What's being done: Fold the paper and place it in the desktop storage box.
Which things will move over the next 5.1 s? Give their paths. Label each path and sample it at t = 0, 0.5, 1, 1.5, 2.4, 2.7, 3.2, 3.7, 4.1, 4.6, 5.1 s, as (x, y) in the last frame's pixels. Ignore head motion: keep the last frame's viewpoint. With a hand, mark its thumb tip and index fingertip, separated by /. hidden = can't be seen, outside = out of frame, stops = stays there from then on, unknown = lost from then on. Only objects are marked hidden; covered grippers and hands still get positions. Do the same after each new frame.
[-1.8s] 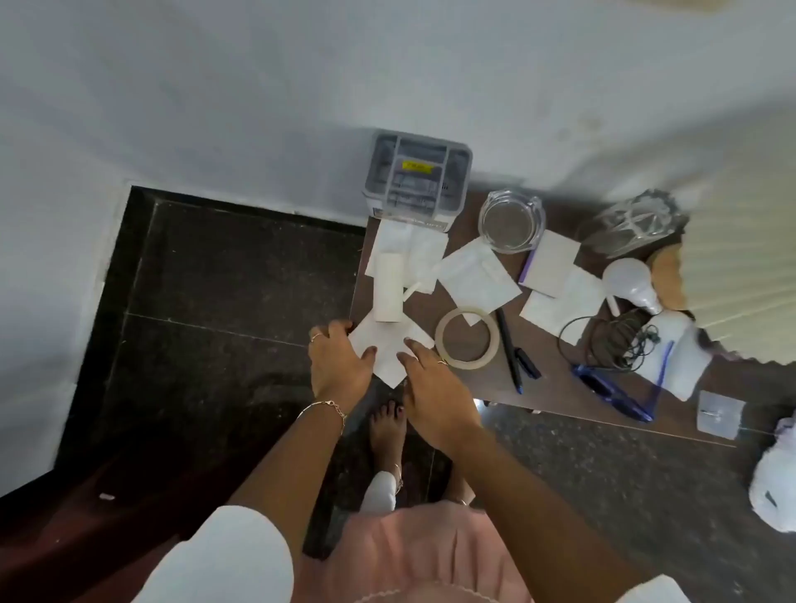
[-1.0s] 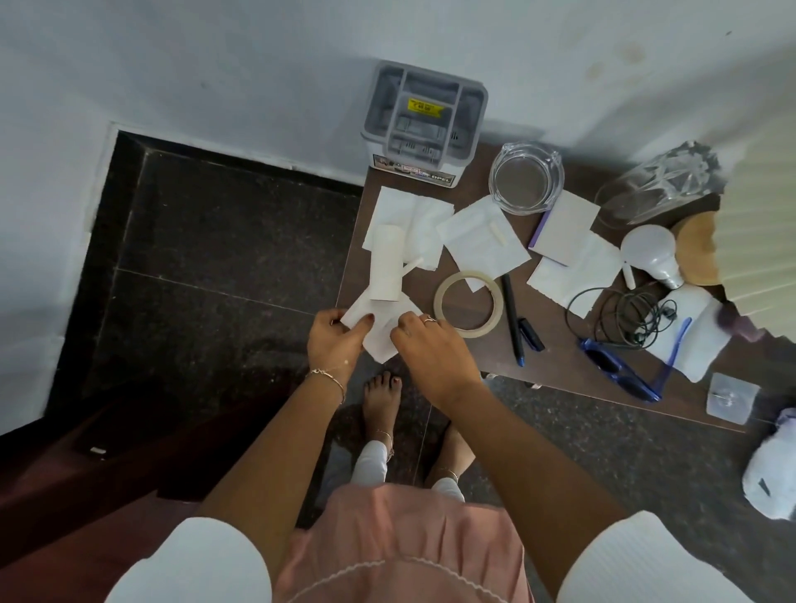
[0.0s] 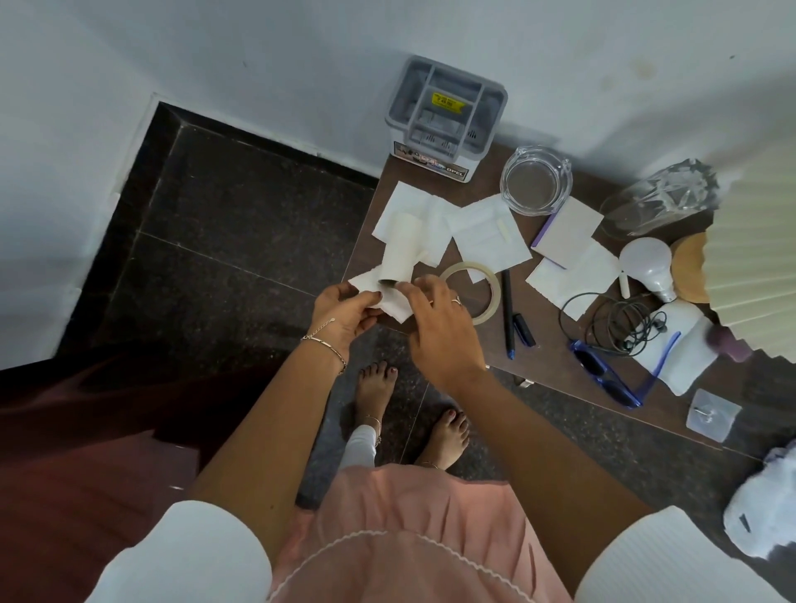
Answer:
white tissue paper sheet: (383, 295) (370, 298) (358, 308) (340, 297) (338, 294) (328, 285) (370, 261) (419, 195) (487, 42) (473, 48) (447, 53)
white paper roll: (402, 249) (399, 249) (400, 254) (375, 245) stops
left hand: (378, 295)/(365, 286) (362, 305)/(348, 294) (348, 310)/(334, 300) (324, 301)/(322, 293) (315, 295)/(329, 289) (315, 283)/(328, 273) (343, 253)/(365, 252) (404, 206)/(397, 185) (420, 105)/(405, 92) (403, 122)/(390, 116) (402, 123)/(392, 123)
right hand: (418, 336)/(405, 287) (416, 324)/(383, 272) (405, 324)/(371, 273) (416, 328)/(390, 269) (398, 319)/(377, 252) (395, 295)/(394, 242) (381, 252)/(384, 247) (427, 186)/(434, 181) (488, 70)/(497, 64) (488, 67)/(491, 68) (478, 82)/(472, 73)

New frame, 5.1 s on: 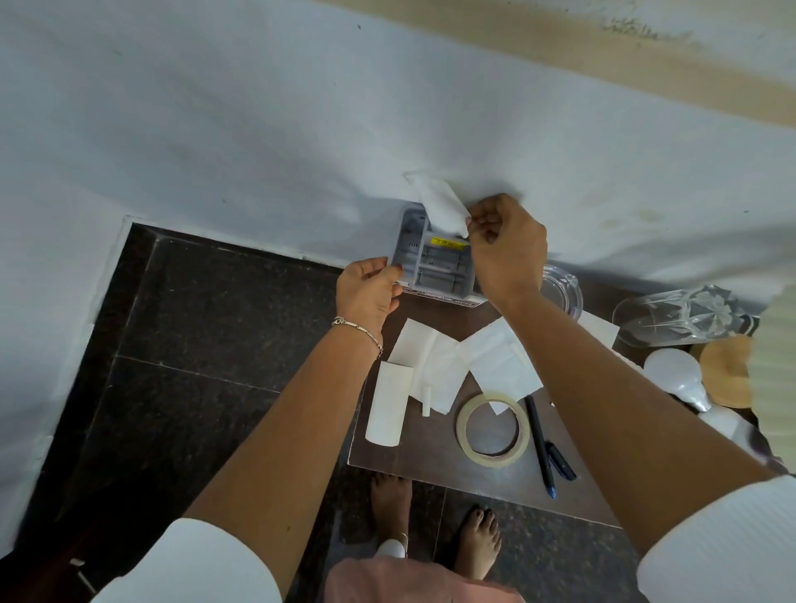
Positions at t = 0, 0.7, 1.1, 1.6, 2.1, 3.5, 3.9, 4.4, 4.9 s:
white tissue paper sheet: (442, 204) (448, 208) (443, 228) stops
white tissue paper sheet: (430, 364) (430, 364) (430, 364) (430, 364) (412, 361) (487, 355) (493, 373) (475, 391) (456, 392)
white paper roll: (389, 404) (389, 404) (389, 404) (389, 403) (383, 403) (414, 391) (406, 390) (407, 400) (407, 400)
left hand: (401, 268)/(389, 264) (402, 271)/(396, 270) (393, 349)/(371, 347) (406, 399)/(368, 377) (393, 397)/(365, 383) (432, 397)/(393, 381) (420, 393)/(380, 380) (400, 386)/(367, 378) (434, 385)/(418, 363)
right hand: (477, 227)/(469, 219) (479, 234)/(492, 221) (463, 345)/(482, 348) (435, 355)/(449, 321) (432, 350)/(436, 331) (494, 362)/(498, 347) (497, 389)/(503, 369) (484, 398)/(497, 372) (469, 398)/(470, 375)

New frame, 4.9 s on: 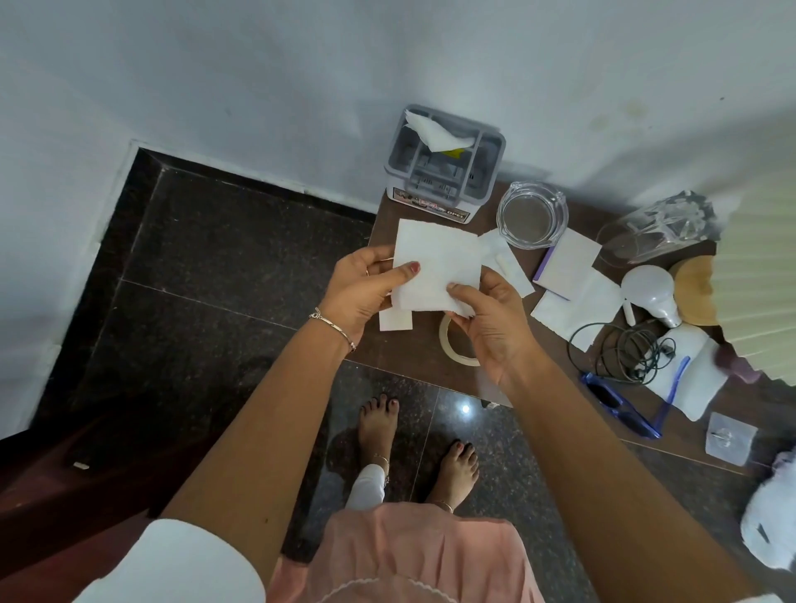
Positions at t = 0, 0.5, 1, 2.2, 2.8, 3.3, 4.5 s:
white tissue paper sheet: (437, 266) (423, 259) (412, 251) (432, 88) (452, 104) (463, 98) (455, 117)
left hand: (418, 266)/(405, 251) (375, 245)/(391, 244) (398, 243)/(387, 232) (418, 77)/(433, 72) (421, 81)/(443, 88) (458, 81)/(466, 74) (448, 156)/(441, 154)
right hand: (450, 283)/(453, 264) (452, 272)/(453, 254) (457, 241)/(443, 235) (487, 119)/(483, 115) (491, 113)/(491, 116) (495, 120)/(493, 109) (505, 184)/(504, 169)

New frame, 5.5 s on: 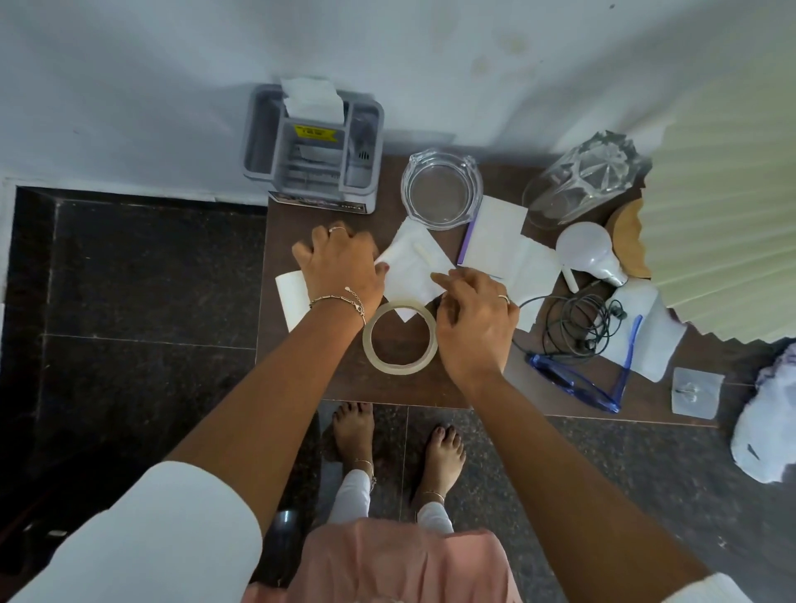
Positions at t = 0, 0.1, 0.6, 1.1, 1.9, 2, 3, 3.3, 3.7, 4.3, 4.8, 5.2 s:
white tissue paper sheet: (413, 265) (413, 265) (407, 260) (397, 233) (377, 284) (370, 286) (328, 181) (302, 109) (309, 126) (314, 136) stops
left hand: (384, 258)/(371, 254) (386, 253)/(374, 250) (388, 251)/(382, 245) (385, 249)/(369, 234) (344, 289)/(349, 278) (341, 288)/(353, 282) (297, 193)/(289, 184) (276, 109)/(258, 95) (282, 116)/(270, 110) (334, 162)/(321, 142) (472, 303)/(453, 271) (485, 308)/(458, 276)
right hand: (448, 301)/(439, 275) (439, 301)/(430, 272) (435, 293)/(434, 257) (425, 291)/(438, 255) (392, 305)/(387, 278) (381, 314)/(365, 282) (333, 197)/(335, 182) (326, 127)/(318, 110) (327, 133)/(321, 111) (385, 180)/(374, 159) (526, 333)/(525, 312) (524, 351)/(530, 303)

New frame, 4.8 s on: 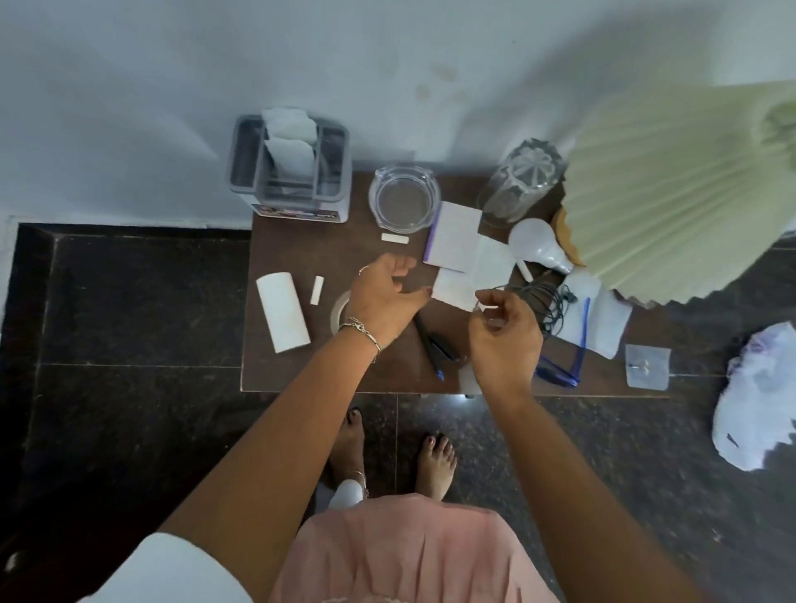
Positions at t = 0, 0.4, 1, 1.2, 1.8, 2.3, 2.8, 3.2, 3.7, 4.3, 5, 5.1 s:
white tissue paper sheet: (478, 272) (478, 272) (483, 273) (479, 283) (472, 297) (452, 319) (420, 315) (344, 281) (281, 176) (280, 145) stops
left hand: (431, 287)/(415, 262) (448, 297)/(423, 271) (450, 286)/(441, 288) (453, 293)/(442, 301) (438, 291)/(425, 286) (442, 330)/(416, 319) (394, 301)/(394, 302) (326, 249)/(341, 263) (271, 184)/(266, 167) (263, 146)/(263, 125) (261, 148)/(252, 133) (263, 151)/(253, 136)
right hand: (481, 312)/(478, 293) (485, 333)/(487, 289) (489, 342)/(487, 300) (489, 338)/(487, 296) (489, 337)/(498, 310) (472, 300)/(461, 305) (436, 321)/(434, 300) (366, 267)/(339, 260) (306, 186)/(305, 178) (312, 151)/(300, 138) (300, 157)/(304, 131) (302, 158)/(303, 130)

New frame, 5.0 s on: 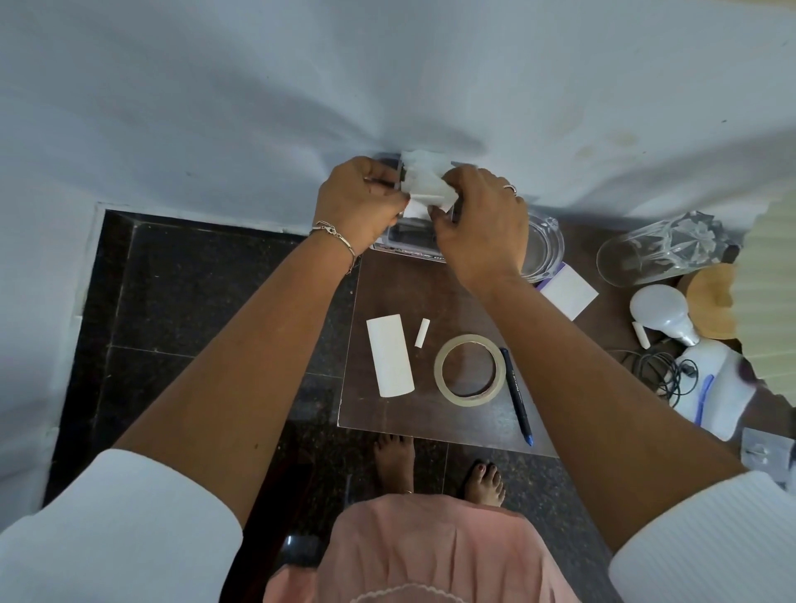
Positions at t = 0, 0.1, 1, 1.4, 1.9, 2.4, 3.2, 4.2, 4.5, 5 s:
white tissue paper sheet: (428, 193) (427, 198) (435, 211) stops
white tissue paper sheet: (716, 388) (716, 388) (716, 388) (716, 388) (716, 388) (710, 394) (718, 408) (741, 439) (763, 475) (682, 451)
blue sunglasses: (687, 467) (687, 467) (687, 467) (687, 467) (687, 467) (674, 438) (631, 420) (645, 423) stops
left hand: (407, 196)/(399, 180) (408, 200)/(400, 183) (536, 296)/(532, 269) (682, 393)/(680, 379) (722, 462)/(714, 447) (697, 445)/(685, 438) (686, 440)/(681, 396) (722, 473)/(724, 463) (759, 527)/(747, 497) (678, 429)/(680, 436)
right hand: (441, 207)/(448, 180) (444, 209)/(449, 180) (561, 340)/(564, 314) (715, 449)/(715, 425) (736, 439)/(746, 420) (720, 426)/(746, 412) (711, 444)/(724, 430) (757, 452)/(729, 425) (770, 461)/(747, 436) (720, 448)/(683, 429)

